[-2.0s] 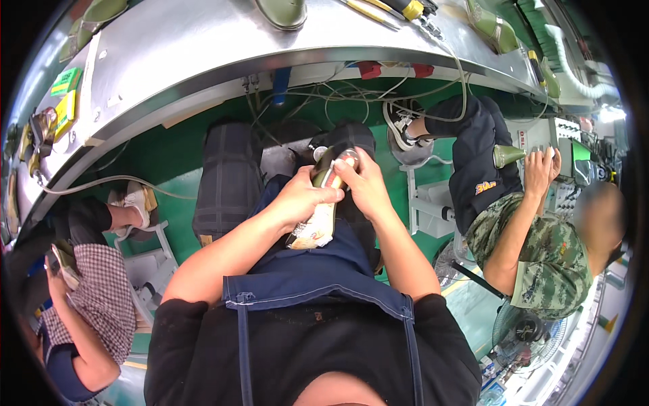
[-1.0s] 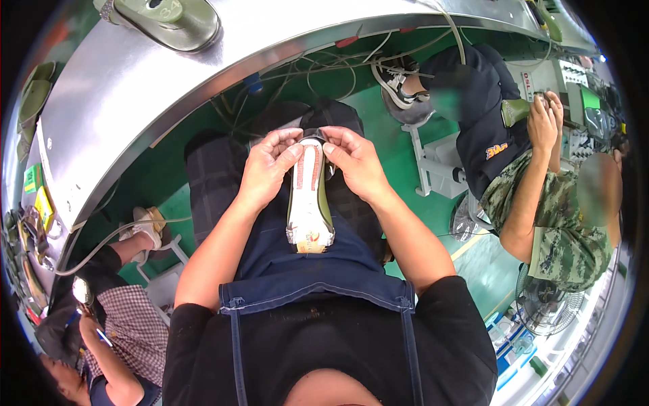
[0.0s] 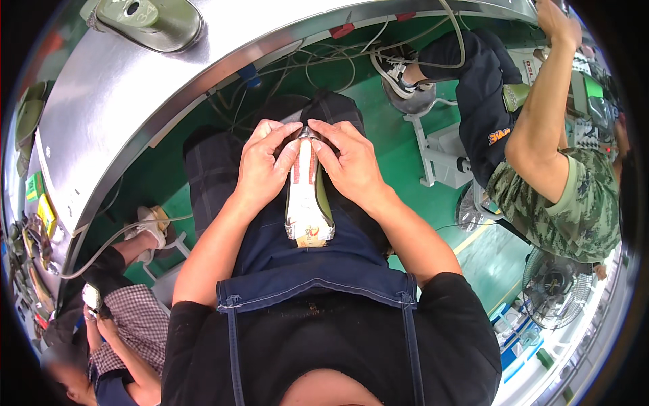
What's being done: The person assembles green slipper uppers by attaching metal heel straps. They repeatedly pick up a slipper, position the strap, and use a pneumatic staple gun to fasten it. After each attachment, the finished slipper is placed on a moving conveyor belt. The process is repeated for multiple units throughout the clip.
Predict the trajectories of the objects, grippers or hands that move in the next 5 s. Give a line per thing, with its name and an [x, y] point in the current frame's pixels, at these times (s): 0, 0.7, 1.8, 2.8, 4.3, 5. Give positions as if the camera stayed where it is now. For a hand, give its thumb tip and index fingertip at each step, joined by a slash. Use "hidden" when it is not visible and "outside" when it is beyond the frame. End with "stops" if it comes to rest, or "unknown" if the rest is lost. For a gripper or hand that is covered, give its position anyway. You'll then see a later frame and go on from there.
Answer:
yellow-handled pliers: outside outside outside hidden [326, 201] [317, 197]
left hand: [296, 145]/[297, 127] [299, 135]/[298, 133] [309, 198]/[306, 179] [321, 198]/[306, 180] stops
right hand: [316, 145]/[315, 124] [315, 135]/[313, 127] [294, 184]/[293, 188] [255, 41]/outside [364, 196]/[372, 180] [357, 194]/[362, 178]

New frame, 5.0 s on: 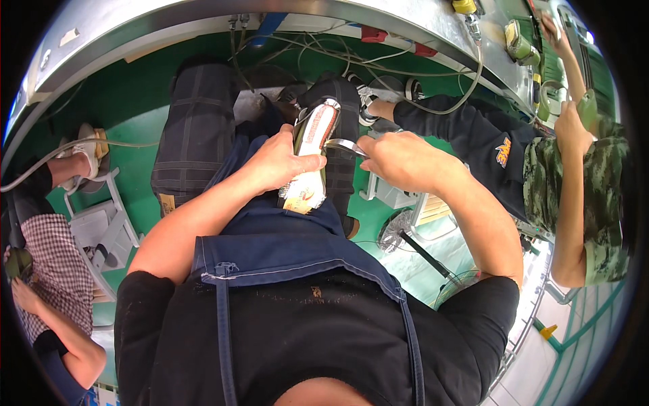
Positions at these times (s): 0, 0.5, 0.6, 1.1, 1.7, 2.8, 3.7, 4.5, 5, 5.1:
green slipper on a last: [310, 155] [313, 143] [314, 143] [314, 140] [317, 142] [324, 141] [325, 137] [324, 139] [319, 144] [318, 143]
yellow-handled pliers: [351, 147] [345, 139] [345, 141] [345, 146] [348, 123] [349, 129] [347, 133] [339, 134] [341, 143] [342, 144]
left hand: [323, 162]/[296, 139] [338, 116]/[313, 140] [341, 120]/[315, 138] [332, 124]/[310, 134] [332, 130]/[313, 137] [323, 141]/[307, 103] [323, 142]/[308, 108] [320, 138]/[311, 105] [341, 65]/[354, 93] [342, 65]/[354, 93]
right hand: [368, 165]/[373, 153] [374, 154]/[372, 143] [374, 154]/[373, 143] [370, 161]/[371, 147] [352, 145]/[352, 99] [362, 149]/[363, 139] [374, 147]/[368, 135] [365, 159]/[363, 143] [356, 171]/[356, 147] [362, 169]/[359, 150]

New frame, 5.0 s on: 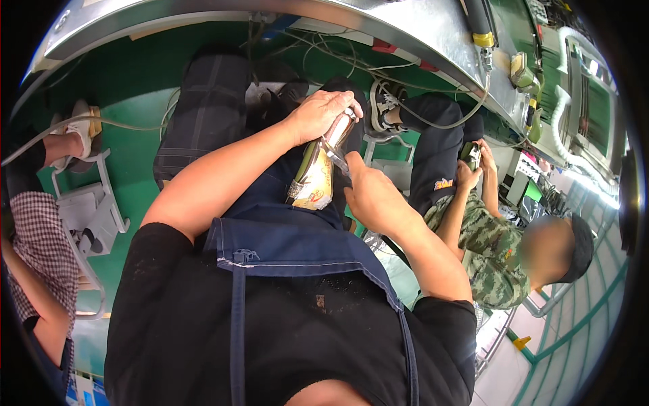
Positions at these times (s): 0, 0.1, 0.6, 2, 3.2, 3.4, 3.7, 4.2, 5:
yellow-handled pliers: [340, 160] [340, 161] [339, 161] [356, 154] [351, 153] [348, 155] [337, 157] [384, 132] hidden
yellow and black pneumatic staple gun: [481, 22] [481, 22] [481, 22] [481, 22] [481, 22] [481, 22] [481, 22] [481, 22] [485, 65]
left hand: [354, 92]/[359, 116] [354, 92]/[359, 118] [350, 91]/[356, 117] [352, 92]/[356, 118] [350, 102]/[355, 109] [335, 121]/[319, 101] [328, 129]/[323, 146] [320, 133]/[315, 143] [324, 131]/[318, 124]
right hand: [351, 190]/[354, 169] [356, 188]/[356, 171] [363, 190]/[358, 172] [364, 186]/[367, 171] [377, 170]/[366, 157] [373, 169]/[366, 155] [361, 169]/[362, 167] [408, 151]/[408, 138] [468, 88]/[469, 74]

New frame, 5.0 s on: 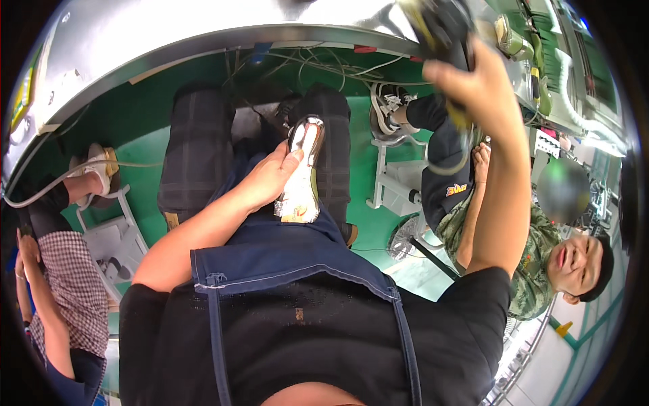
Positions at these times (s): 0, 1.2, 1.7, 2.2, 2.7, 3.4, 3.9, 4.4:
green slipper on a last: [302, 170] [304, 174] [300, 175] [296, 177] [272, 152] [284, 197] [287, 183] [273, 206]
yellow and black pneumatic staple gun: [446, 46] [343, 168] [426, 116] hidden hidden hidden hidden hidden
left hand: [299, 153]/[299, 145] [307, 170]/[300, 143] [307, 193]/[302, 160] [309, 183]/[305, 166] [291, 190]/[266, 105] [307, 208]/[296, 159] [298, 229]/[290, 151] [282, 241]/[270, 171]
right hand: [433, 79]/[438, 61] [358, 204]/[354, 183] [414, 160]/[415, 133] outside [360, 41]/[378, 14] [294, 260]/[317, 265] [303, 245]/[317, 216] [279, 244]/[273, 193]

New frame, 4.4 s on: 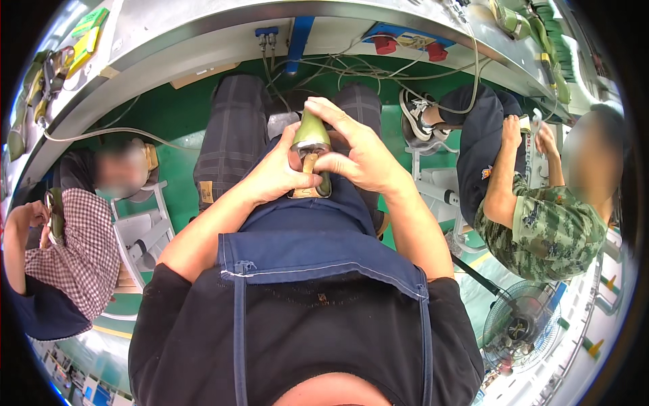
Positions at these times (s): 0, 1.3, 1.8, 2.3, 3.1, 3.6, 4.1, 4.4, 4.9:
green slipper on a last: [309, 150] [298, 165] [212, 33] outside hidden outside stops
left hand: [318, 179]/[307, 122] [317, 184]/[294, 126] [227, 52]/[222, 30] outside unknown
right hand: [315, 165]/[310, 106] [303, 166]/[301, 119] [313, 25]/outside outside unknown

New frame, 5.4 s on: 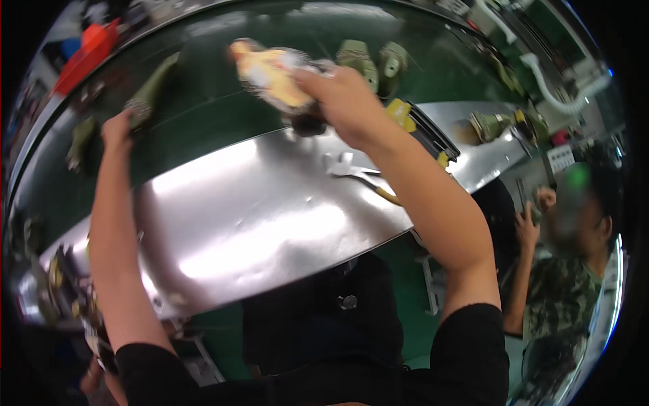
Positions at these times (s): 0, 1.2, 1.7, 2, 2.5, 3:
green slipper on a last: [276, 79] [259, 178] [259, 178] [259, 178] [253, 197] [260, 204]
green slipper on a last: [152, 91] [199, 234] [160, 278] [185, 239] [195, 229] [203, 230]
metallic heel strap: [309, 122] [326, 185] [344, 105] [302, 153] [308, 197] [311, 191]
metallic heel strap: hidden [145, 373] [174, 388] [141, 326] [148, 326] [169, 320]
left hand: [144, 107]/[142, 113] [94, 194]/[165, 178] [162, 300]/[164, 270] [213, 271]/[178, 251] [222, 264]/[189, 237] [181, 243]/[165, 228]
right hand: [305, 79]/[300, 94] [332, 233]/[317, 194] [330, 119]/[325, 103] [296, 172]/[293, 152] [254, 237]/[294, 193] [259, 236]/[301, 196]

